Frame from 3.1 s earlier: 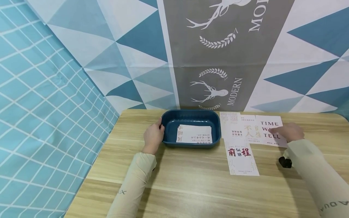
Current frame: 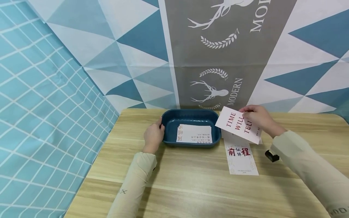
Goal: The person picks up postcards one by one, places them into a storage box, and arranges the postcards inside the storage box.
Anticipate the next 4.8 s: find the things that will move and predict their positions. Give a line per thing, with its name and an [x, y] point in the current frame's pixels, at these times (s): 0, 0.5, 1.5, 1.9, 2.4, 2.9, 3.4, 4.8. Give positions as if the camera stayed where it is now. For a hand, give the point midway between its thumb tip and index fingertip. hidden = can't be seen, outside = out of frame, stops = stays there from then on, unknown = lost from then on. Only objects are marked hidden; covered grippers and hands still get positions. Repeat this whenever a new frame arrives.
white TIME WILL TELL postcard: [239, 125] [233, 124] [222, 122] [217, 122] [210, 123] [207, 123] [205, 124] [199, 125]
right hand: [240, 113] [233, 112] [220, 110] [215, 111] [208, 112] [204, 112] [202, 112] [196, 114]

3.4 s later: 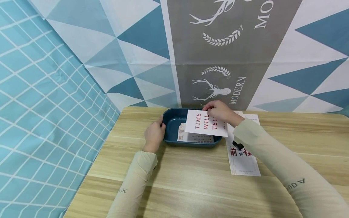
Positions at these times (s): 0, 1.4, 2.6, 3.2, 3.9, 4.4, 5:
white TIME WILL TELL postcard: [207, 123] [201, 124] [197, 126] [196, 128] [196, 129] stops
right hand: [204, 111] [197, 113] [194, 116] [193, 118] [194, 120] [193, 121] [193, 123]

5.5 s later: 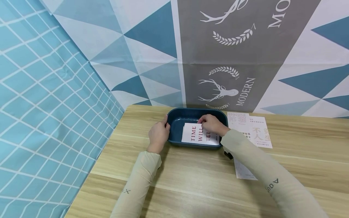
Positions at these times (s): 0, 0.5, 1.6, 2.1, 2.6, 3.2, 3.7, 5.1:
right hand: [198, 125] [198, 126] [196, 128] [196, 129] [197, 126] [208, 120] [222, 115] [243, 117]

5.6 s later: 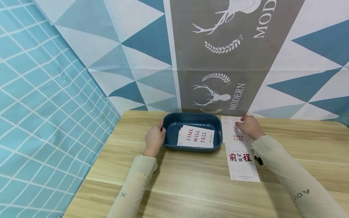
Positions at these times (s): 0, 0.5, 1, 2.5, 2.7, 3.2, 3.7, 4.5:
pale pink patterned postcard with small red text: [234, 132] [234, 132] [236, 131] [239, 129] [240, 130] [246, 132] [250, 130] [253, 128]
right hand: [238, 123] [236, 129] [236, 130] [244, 123] [246, 121] [248, 121] [249, 118] [244, 115]

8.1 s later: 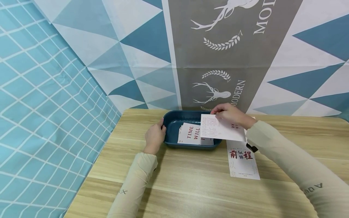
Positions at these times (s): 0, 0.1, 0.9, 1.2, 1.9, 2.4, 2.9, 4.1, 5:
pale pink patterned postcard with small red text: [222, 127] [221, 127] [215, 126] [212, 126] [209, 126] [207, 126] [206, 126] [202, 126] [198, 126]
right hand: [212, 115] [211, 115] [204, 114] [202, 114] [199, 114] [197, 115] [196, 114] [192, 114] [189, 115]

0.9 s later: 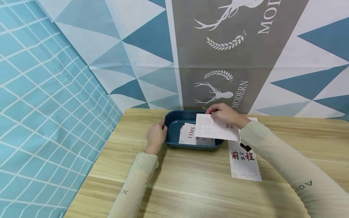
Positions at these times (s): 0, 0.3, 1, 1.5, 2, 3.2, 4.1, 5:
pale pink patterned postcard with small red text: [217, 127] [214, 127] [210, 127] [209, 127] [208, 127] [203, 126] [200, 127] [198, 130]
right hand: [206, 115] [204, 114] [201, 115] [199, 115] [198, 115] [194, 114] [191, 116] [190, 119]

